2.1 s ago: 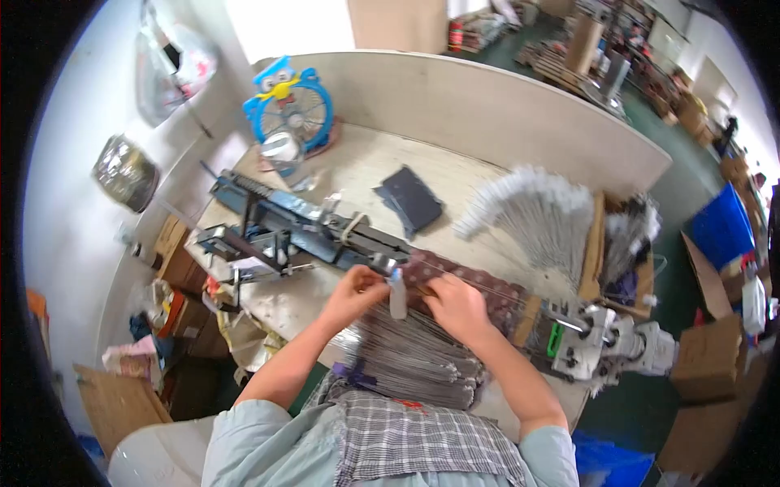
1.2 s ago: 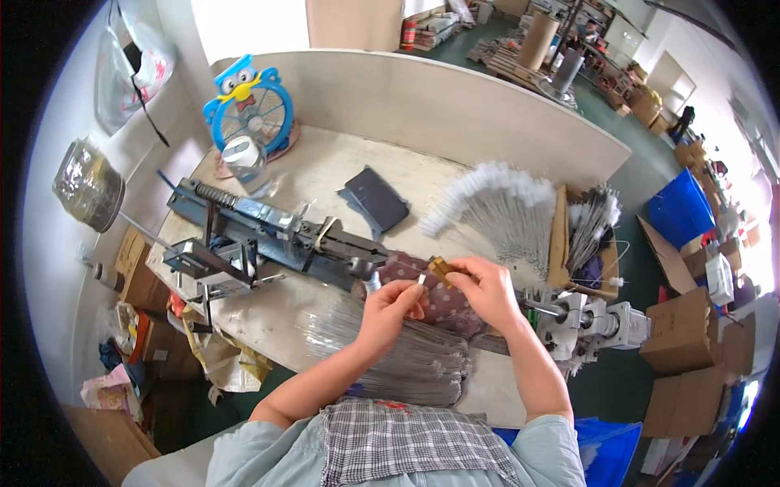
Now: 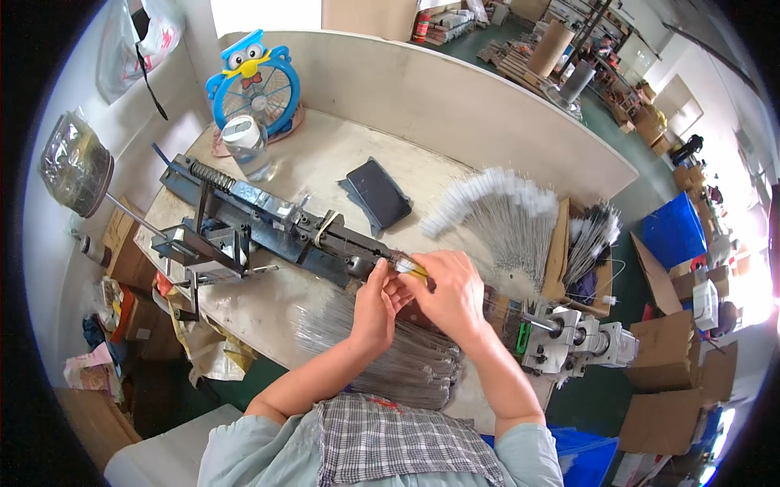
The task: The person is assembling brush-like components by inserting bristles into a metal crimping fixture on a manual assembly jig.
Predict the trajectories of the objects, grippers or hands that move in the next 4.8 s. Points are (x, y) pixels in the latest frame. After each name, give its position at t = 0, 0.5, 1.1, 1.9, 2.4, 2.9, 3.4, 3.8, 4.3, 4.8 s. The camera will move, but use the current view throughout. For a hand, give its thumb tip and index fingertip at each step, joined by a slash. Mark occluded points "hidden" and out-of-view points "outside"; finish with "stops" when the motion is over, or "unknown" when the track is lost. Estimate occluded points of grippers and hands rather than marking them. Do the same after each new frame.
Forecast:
brass bristle holder: (413, 272) (406, 266) (405, 268) (409, 269) (407, 267) (407, 270) (408, 270) (403, 274) (397, 286) (397, 286)
wire brush stem: hidden hidden hidden hidden hidden hidden hidden (435, 286) (465, 292) (465, 292)
tuft of white bristles: (403, 264) (400, 262) (409, 269) (407, 268) (408, 268) (406, 270) (412, 267) (416, 276) (428, 272) (428, 272)
left hand: (377, 262)/(405, 268) (391, 271)/(400, 270) (397, 273)/(397, 272) (396, 273)/(401, 269) (388, 271)/(397, 271) (400, 274)/(402, 271) (405, 272)/(405, 266) (357, 265)/(395, 272) (285, 289)/(291, 282) (178, 294)/(191, 296)
right hand: (409, 279)/(416, 263) (411, 278)/(411, 263) (416, 286)/(416, 269) (420, 284)/(424, 270) (415, 284)/(416, 267) (416, 282)/(417, 269) (423, 286)/(426, 268) (436, 297)/(438, 289) (459, 343)/(460, 334) (478, 355)/(471, 347)

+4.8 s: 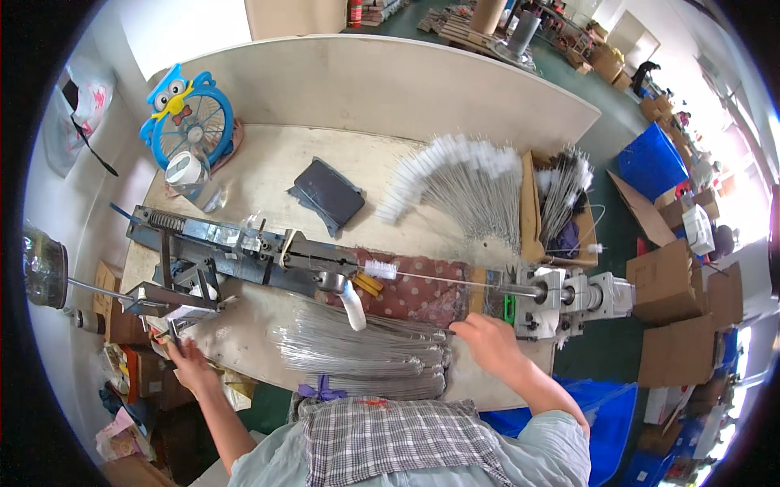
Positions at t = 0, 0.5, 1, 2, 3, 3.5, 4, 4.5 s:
white-wrapped clamp lever: (352, 307) (359, 316) (293, 298) (293, 298) (341, 300) (340, 306) stops
brass bristle holder: (367, 284) (367, 284) (367, 284) (367, 284) (367, 284) (374, 303) (392, 286) (418, 288)
wire brush stem: hidden hidden (486, 215) (410, 273) stops
left hand: (168, 340)/(181, 339) (362, 299)/(359, 294) (331, 319)/(354, 338) (346, 323)/(345, 317) (356, 299)/(350, 293) (230, 304)/(239, 306) (262, 307)/(270, 311) (397, 278)/(408, 281)
right hand: (466, 335)/(456, 328) (456, 341)/(447, 330) (544, 284)/(539, 273) (370, 276)/(375, 272) (382, 306)/(379, 297) (383, 306)/(386, 299) (410, 288)/(405, 276) (430, 288)/(426, 276)

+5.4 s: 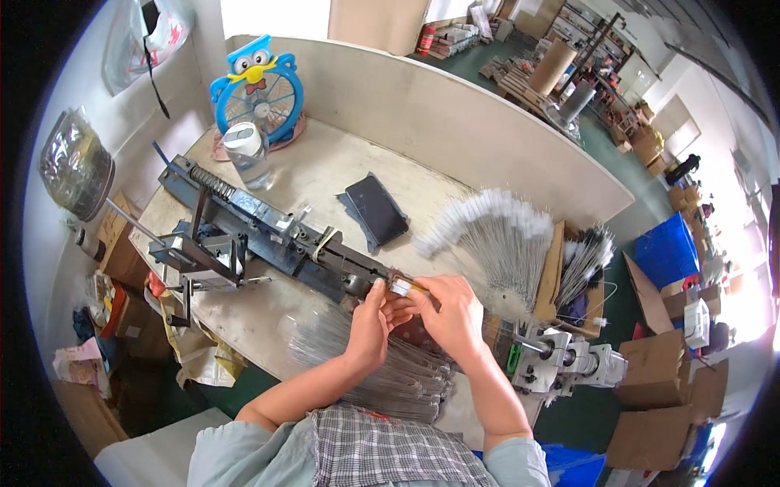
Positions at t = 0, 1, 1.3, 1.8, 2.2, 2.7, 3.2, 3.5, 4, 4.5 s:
brass bristle holder: (408, 287) (404, 292) (407, 289) (402, 285) (404, 289) (403, 287) (399, 291) (400, 299) stops
wire brush stem: hidden hidden hidden hidden hidden hidden (438, 308) (456, 303) (467, 318) (467, 318)
tuft of white bristles: (401, 286) (410, 292) (410, 292) (399, 286) (407, 291) (408, 290) (406, 292) (418, 292) stops
left hand: (379, 281)/(406, 292) (396, 293)/(398, 287) (387, 290)/(397, 290) (380, 290)/(395, 290) (383, 290)/(397, 289) (396, 293)/(401, 286) (361, 285)/(394, 286) (369, 290)/(395, 290) (183, 302)/(195, 303) (203, 305)/(213, 303)
right hand: (413, 295)/(417, 284) (412, 304)/(416, 280) (410, 300)/(422, 279) (406, 301)/(408, 285) (408, 300)/(414, 283) (414, 303)/(418, 288) (428, 312)/(432, 307) (435, 317)/(438, 306) (398, 382)/(398, 377) (427, 369)/(431, 365)

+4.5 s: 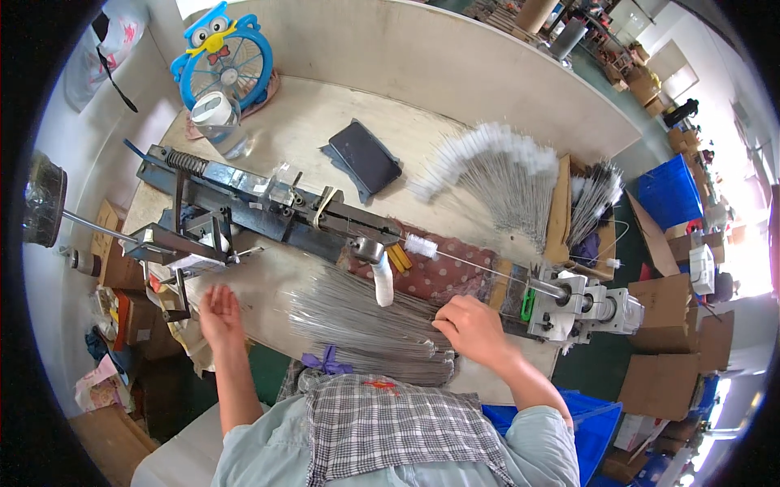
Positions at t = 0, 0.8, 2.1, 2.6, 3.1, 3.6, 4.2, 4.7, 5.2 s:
white-wrapped clamp lever: (383, 280) (322, 259) (348, 273) (294, 248) (391, 281) (378, 278) (368, 275) stops
brass bristle holder: (399, 257) (399, 257) (399, 257) (399, 257) (399, 257) (399, 257) (398, 271) (406, 285) (446, 259)
wire brush stem: hidden hidden (490, 237) (442, 254) (447, 252) (453, 257) stops
tuft of white bristles: hidden hidden hidden hidden hidden hidden hidden (240, 257) (429, 257)
left hand: (200, 291)/(211, 287) (310, 236)/(346, 261) (407, 326)/(413, 310) (306, 245)/(326, 259) (384, 268)/(370, 284) (377, 261)/(384, 267) (237, 261)/(251, 265) (240, 260)/(246, 264) (427, 261)/(435, 262)
right hand: (438, 325)/(441, 321) (448, 317)/(452, 314) (519, 266)/(513, 259) (441, 263)/(444, 256) (384, 239)/(389, 237) (419, 270)/(414, 261) (403, 274)/(405, 264) (425, 288)/(420, 273) (460, 265)/(460, 251)

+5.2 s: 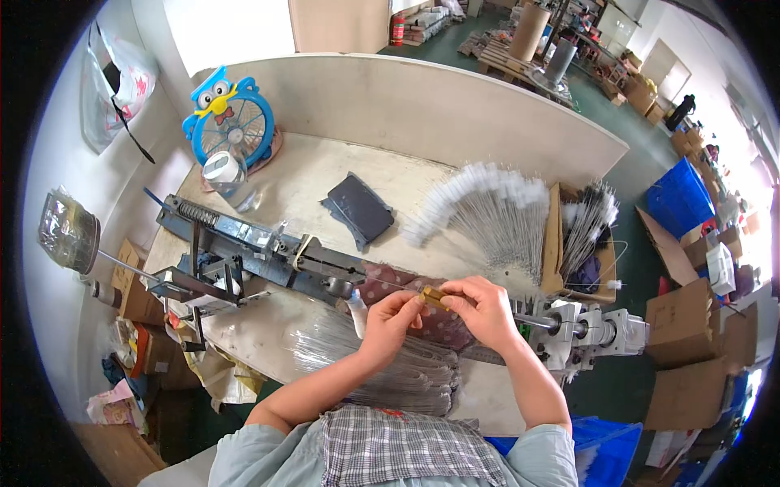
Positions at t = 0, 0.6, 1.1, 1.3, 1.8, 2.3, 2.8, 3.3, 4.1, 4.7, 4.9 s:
brass bristle holder: (434, 297) (391, 272) (399, 280) (392, 284) (396, 281) (391, 281) (393, 283) (390, 283) (390, 288) (391, 296) (391, 296)
wire brush stem: (429, 293) hidden hidden hidden hidden hidden hidden hidden (428, 297) (446, 298) (446, 298)
tuft of white bristles: (419, 296) (386, 278) (385, 279) (382, 280) (385, 278) (389, 281) (392, 283) (390, 283) (391, 287) stops
left hand: (417, 300)/(426, 301) (381, 287)/(390, 290) (362, 278)/(394, 281) (359, 280)/(381, 285) (386, 284)/(388, 283) (376, 285)/(385, 282) (380, 284)/(386, 287) (384, 288)/(387, 281) (343, 283)/(383, 287) (234, 315)/(248, 315) (171, 326)/(181, 327)
right hand: (446, 302)/(446, 289) (402, 277)/(404, 269) (395, 287)/(399, 272) (386, 293)/(389, 270) (411, 297)/(408, 280) (406, 295)/(403, 279) (400, 293)/(399, 274) (405, 295)/(402, 281) (423, 307)/(424, 297) (449, 349)/(447, 342) (458, 357)/(459, 350)

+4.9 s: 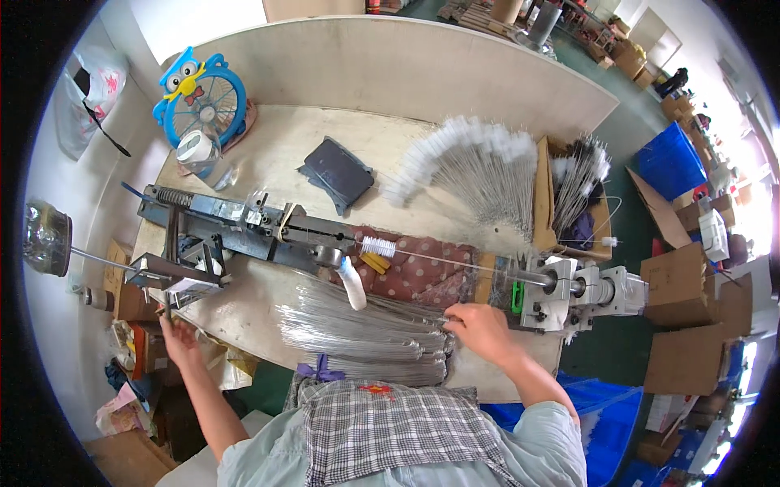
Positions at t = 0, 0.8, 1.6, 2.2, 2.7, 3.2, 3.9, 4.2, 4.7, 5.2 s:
white-wrapped clamp lever: (351, 284) (361, 287) (327, 279) (327, 279) (327, 279) (327, 279) (268, 262) (356, 286) (348, 281) (347, 282)
wire brush stem: hidden hidden hidden hidden (463, 203) (460, 226) (420, 249) (425, 254) stops
tuft of white bristles: (379, 247) (379, 247) (392, 269) hidden hidden hidden hidden hidden hidden hidden
left hand: (162, 318)/(172, 318) (370, 278)/(368, 274) (469, 281)/(472, 267) (452, 263)/(459, 244) (349, 297)/(353, 288) (390, 316)/(398, 309) (275, 259)/(297, 276) (361, 274)/(347, 292) (362, 275)/(360, 275) (244, 281)/(257, 281)
right hand: (450, 321)/(451, 314) (456, 331)/(454, 325) (468, 326)/(464, 315) (501, 331)/(500, 320) (497, 245)/(494, 236) (491, 252)/(495, 244) (353, 247)/(357, 242) (361, 246)/(363, 242) (394, 283)/(391, 277) (384, 280)/(384, 264)

